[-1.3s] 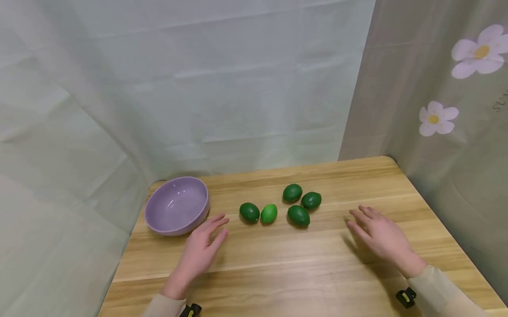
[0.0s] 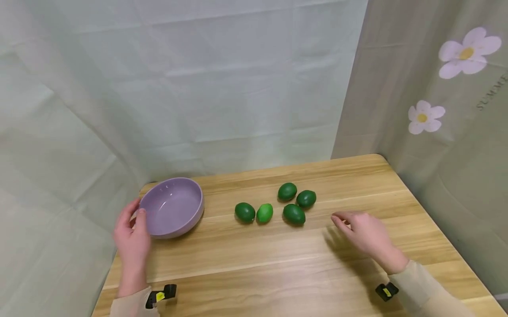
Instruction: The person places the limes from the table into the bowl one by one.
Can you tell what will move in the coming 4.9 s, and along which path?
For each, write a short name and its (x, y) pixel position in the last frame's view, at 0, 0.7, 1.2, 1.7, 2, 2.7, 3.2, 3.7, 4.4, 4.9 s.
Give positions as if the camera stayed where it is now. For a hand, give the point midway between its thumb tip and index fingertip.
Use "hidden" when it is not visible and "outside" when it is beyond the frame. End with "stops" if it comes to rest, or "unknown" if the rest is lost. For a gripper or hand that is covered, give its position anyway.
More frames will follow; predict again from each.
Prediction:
dark green lime: (294, 214) (294, 214) (294, 214) (294, 214) (294, 214) (292, 214) (293, 216) (294, 217) (276, 208) (253, 201)
left hand: (130, 204) (145, 217) (149, 233) stops
right hand: (324, 218) (313, 221) (306, 221) (293, 216) (285, 214) (281, 215) (282, 217) (283, 216) (264, 206) (240, 201)

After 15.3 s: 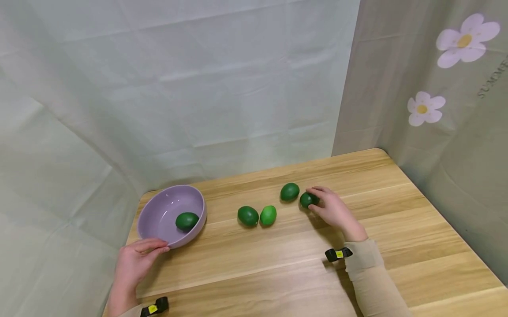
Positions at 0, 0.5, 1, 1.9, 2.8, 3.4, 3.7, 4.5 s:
dark green lime: (310, 201) (311, 202) (312, 203) (315, 203) (314, 201) (302, 199) (294, 200) (260, 203)
right hand: (299, 198) (301, 201) (301, 203) (303, 202) (302, 199) (290, 199) (282, 201) (248, 203)

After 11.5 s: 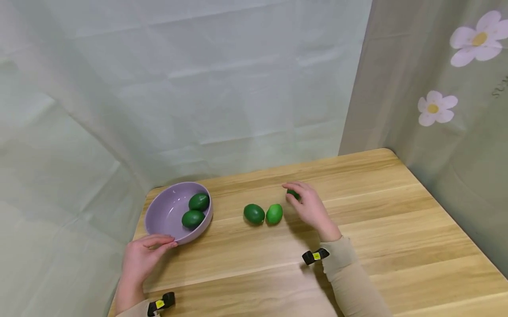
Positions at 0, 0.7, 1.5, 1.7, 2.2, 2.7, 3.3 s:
right hand: (277, 190) (278, 194) (281, 193) (283, 193) (288, 192) stops

